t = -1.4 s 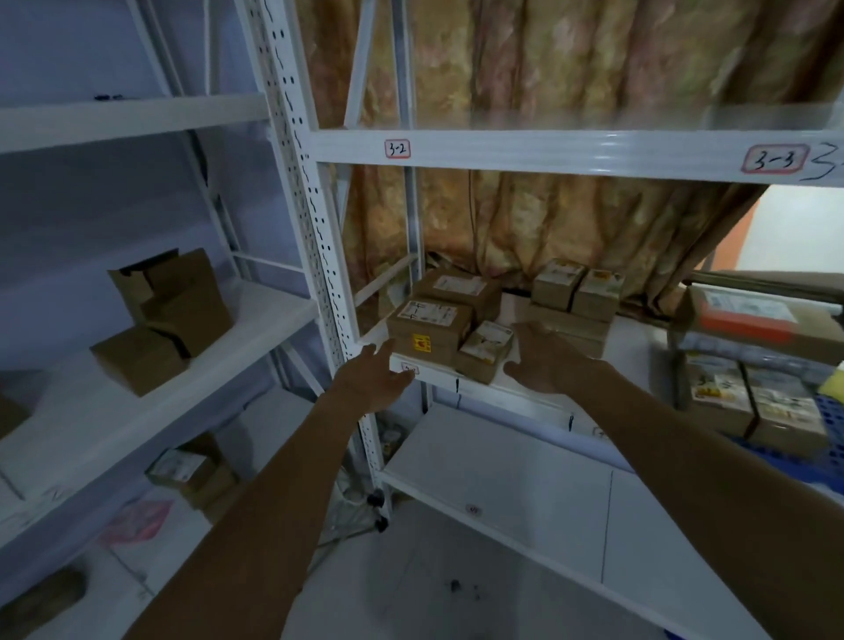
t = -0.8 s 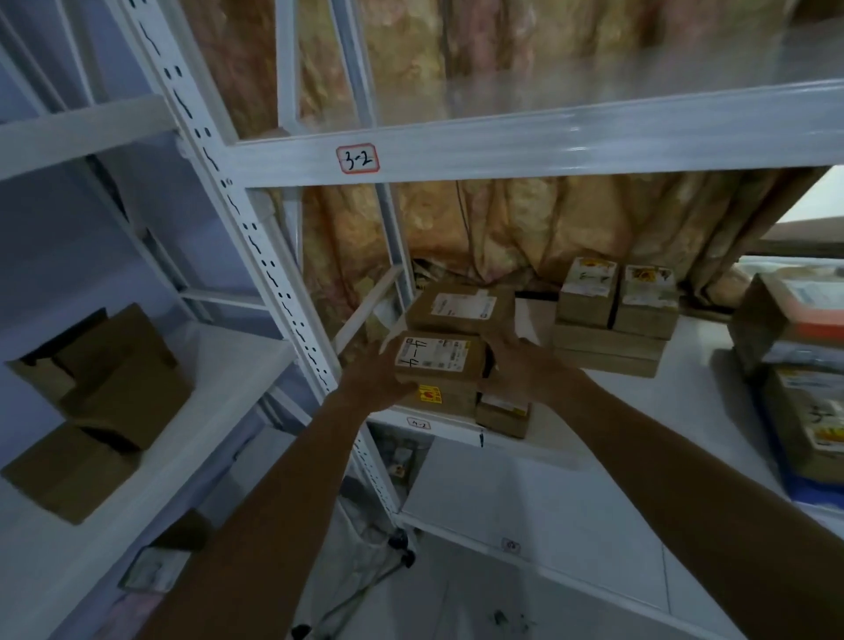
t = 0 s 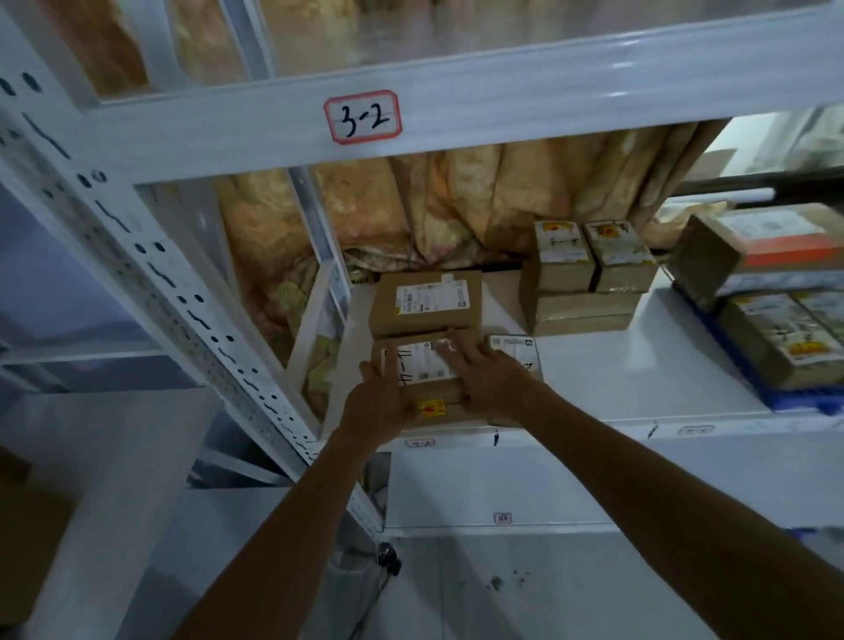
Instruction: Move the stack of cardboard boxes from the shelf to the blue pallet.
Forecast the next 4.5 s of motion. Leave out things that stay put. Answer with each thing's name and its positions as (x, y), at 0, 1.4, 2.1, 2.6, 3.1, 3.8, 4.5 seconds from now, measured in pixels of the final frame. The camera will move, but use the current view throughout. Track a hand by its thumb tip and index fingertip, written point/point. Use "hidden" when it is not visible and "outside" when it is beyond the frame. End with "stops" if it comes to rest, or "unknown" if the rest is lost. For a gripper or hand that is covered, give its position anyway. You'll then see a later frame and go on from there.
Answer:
cardboard box marked 4-4 with yellow sticker: (422, 376) (430, 343) (811, 408) outside outside outside outside
left hand: (425, 411)/(388, 343) (438, 385)/(397, 295) (787, 472)/(738, 308) outside outside outside outside
right hand: (456, 401)/(443, 340) (445, 382)/(462, 288) (794, 468)/outside outside outside outside outside

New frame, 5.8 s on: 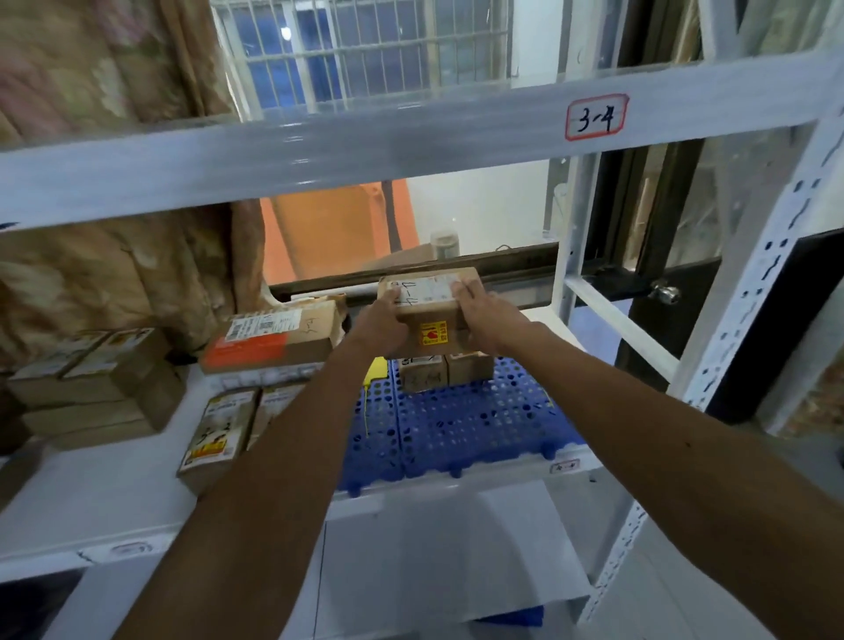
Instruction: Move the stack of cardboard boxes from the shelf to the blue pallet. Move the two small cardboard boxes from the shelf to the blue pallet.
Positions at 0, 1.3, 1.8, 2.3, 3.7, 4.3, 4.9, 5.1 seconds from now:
left hand: (398, 322)/(394, 286) (406, 349)/(409, 292) (385, 350)/(365, 295) (117, 409)/(85, 355) outside outside outside outside
right hand: (465, 336)/(458, 280) (486, 327)/(467, 277) (468, 311)/(453, 257) (274, 352)/(257, 303) outside outside outside outside

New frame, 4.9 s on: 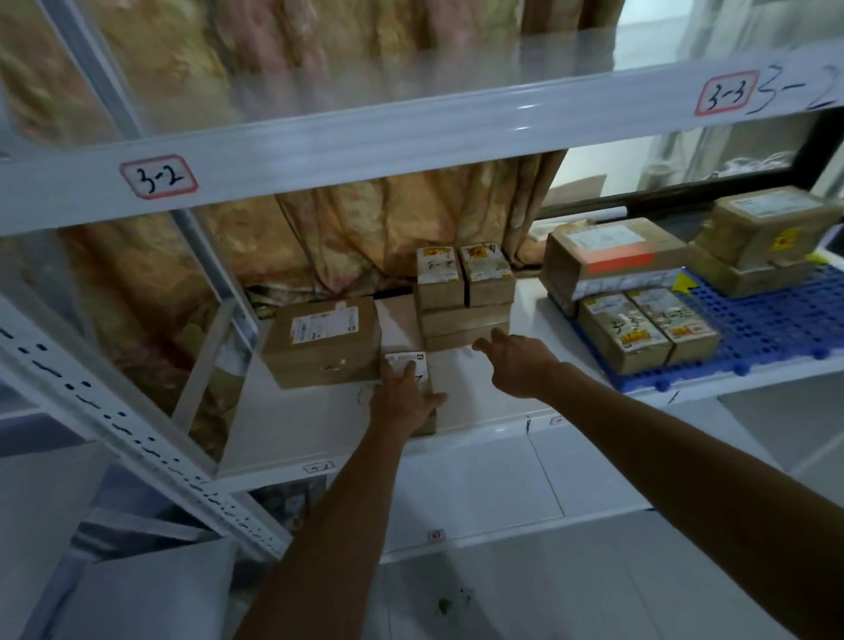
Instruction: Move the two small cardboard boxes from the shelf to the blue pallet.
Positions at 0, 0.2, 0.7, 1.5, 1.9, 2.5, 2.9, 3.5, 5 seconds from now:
small cardboard box with white label: (409, 387) (410, 387) (378, 302) (381, 278) (374, 290) (361, 278) (418, 280) (614, 287) (822, 294)
small cardboard box with yellow and red sticker: (487, 273) (487, 273) (487, 273) (482, 273) (482, 273) (493, 266) (535, 253) (787, 285) outside
left hand: (448, 395)/(412, 363) (445, 394)/(415, 358) (417, 296)/(377, 275) (409, 274)/(380, 245) (402, 285)/(372, 260) (391, 275)/(363, 249) (448, 290)/(419, 253) (669, 301)/(630, 250) outside/(831, 282)
right hand: (495, 367)/(474, 341) (502, 354)/(480, 326) (492, 289)/(484, 258) (458, 273)/(463, 251) (459, 290)/(486, 249) (460, 272)/(487, 238) (516, 287)/(528, 231) (777, 323)/(818, 266) outside

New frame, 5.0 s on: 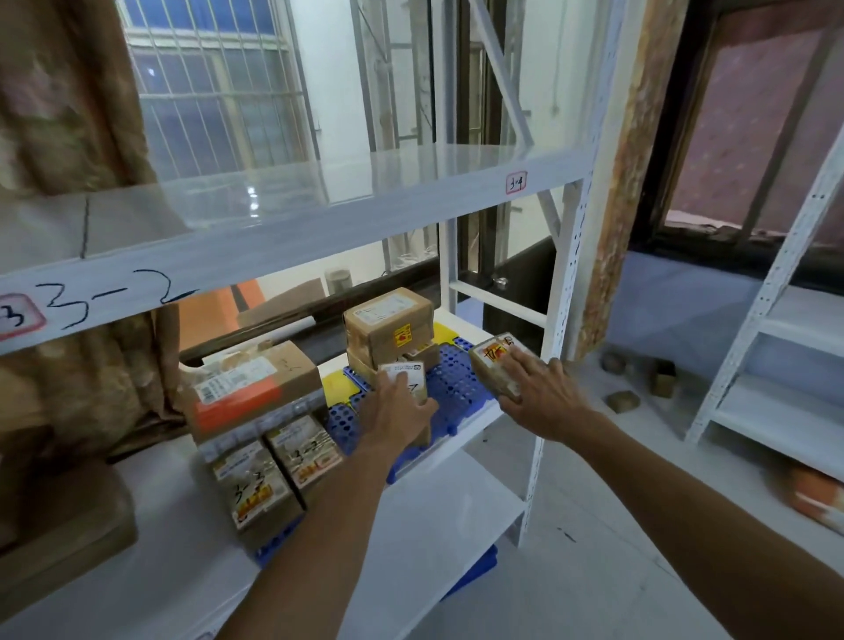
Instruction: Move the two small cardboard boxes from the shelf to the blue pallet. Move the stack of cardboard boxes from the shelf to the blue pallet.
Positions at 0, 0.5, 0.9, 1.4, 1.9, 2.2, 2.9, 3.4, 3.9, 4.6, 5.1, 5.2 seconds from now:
small cardboard box with white label: (405, 397) (429, 399) (422, 399) (419, 406) (425, 399) stops
small cardboard box with yellow and red sticker: (501, 364) (475, 356) (466, 368) (458, 378) stops
left hand: (431, 397)/(407, 384) (454, 392)/(430, 376) (449, 389)/(419, 378) (435, 394)/(415, 390) (438, 385)/(417, 376) (436, 382)/(415, 375) (427, 379)/(405, 369) (339, 407)/(315, 407) outside outside outside outside
right hand: (497, 393)/(505, 356) (481, 376)/(477, 347) (480, 378)/(471, 357) (470, 379)/(457, 361) (464, 373)/(452, 360) (464, 371)/(451, 362) (455, 366)/(451, 359) (386, 379)/(384, 361) (221, 539)/(223, 492) outside outside outside

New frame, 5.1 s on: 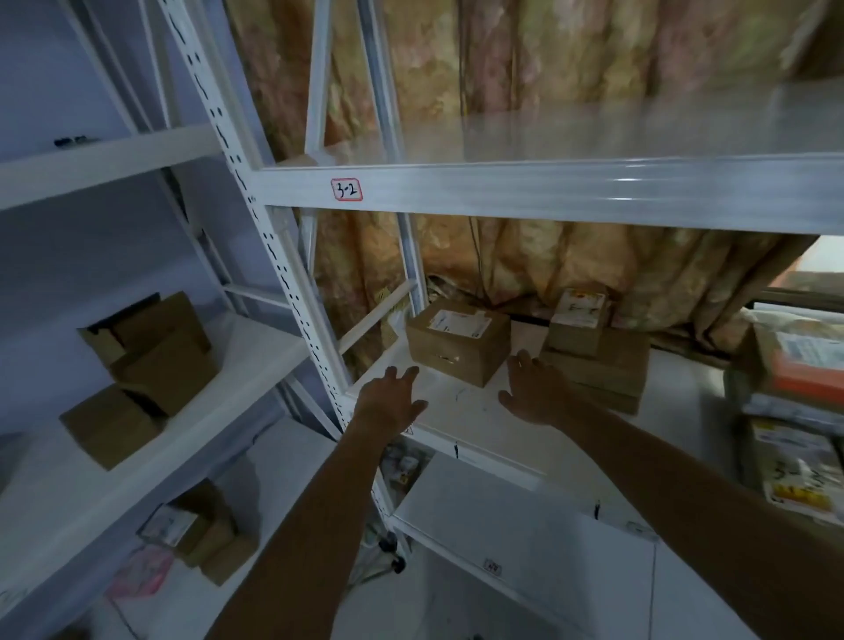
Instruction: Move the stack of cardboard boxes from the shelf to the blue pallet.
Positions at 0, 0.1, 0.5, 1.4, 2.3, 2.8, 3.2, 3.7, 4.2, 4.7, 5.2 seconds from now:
taped brown cardboard box with white label: (459, 339) (459, 339) (459, 339) (465, 339) (461, 345) (461, 346) (457, 346) (474, 343) (553, 421) outside outside
left hand: (427, 399)/(413, 364) (426, 390)/(410, 353) (437, 365)/(427, 306) (441, 358)/(446, 309) (437, 366)/(443, 314) (440, 366)/(434, 314) (441, 373)/(432, 316) (443, 382)/(449, 308) (504, 470)/(524, 369) (780, 629)/(797, 466) outside
right hand: (498, 390)/(512, 360) (494, 380)/(509, 339) (481, 371)/(497, 314) (468, 360)/(489, 314) (466, 370)/(478, 326) (465, 372)/(473, 325) (464, 374)/(472, 323) (474, 383)/(493, 314) (546, 491)/(589, 405) outside outside

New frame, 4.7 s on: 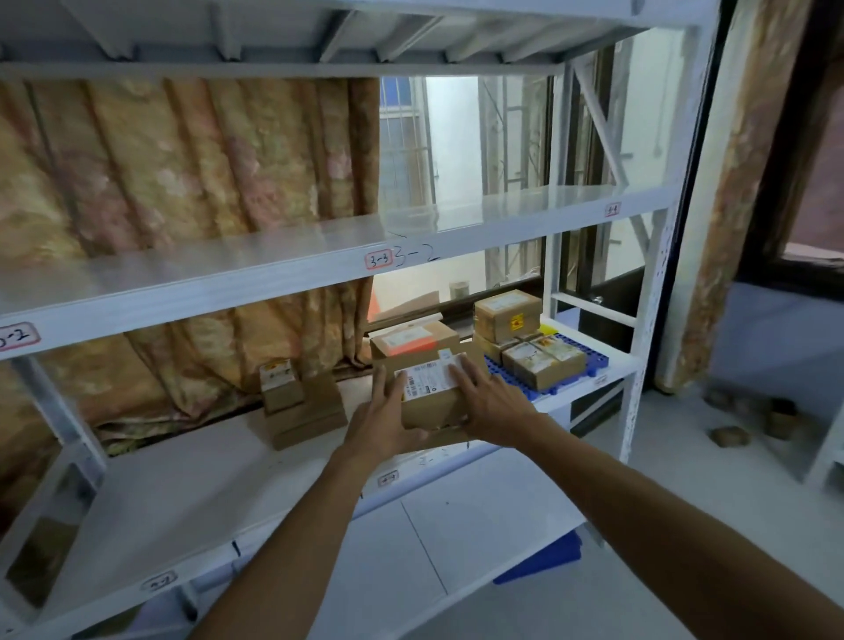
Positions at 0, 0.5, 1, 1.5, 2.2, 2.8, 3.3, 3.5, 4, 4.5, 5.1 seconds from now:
taped brown cardboard box with white label: (433, 395) (497, 375) (470, 344) (423, 319) (417, 316) stops
left hand: (430, 431)/(402, 369) (497, 406)/(464, 352) (475, 367)/(448, 324) (410, 341)/(398, 301) (397, 332)/(396, 302) (392, 330)/(394, 310) (387, 331)/(389, 302) (388, 332)/(378, 303) (395, 334)/(376, 310) (409, 345)/(388, 322) (450, 377)/(442, 369)
right hand: (454, 426)/(453, 361) (523, 397)/(516, 341) (499, 362)/(492, 315) (449, 336)/(439, 295) (441, 327)/(433, 298) (433, 320)/(430, 299) (438, 321)/(431, 295) (440, 321)/(433, 295) (454, 323)/(441, 298) (467, 335)/(452, 309) (508, 365)/(491, 338)

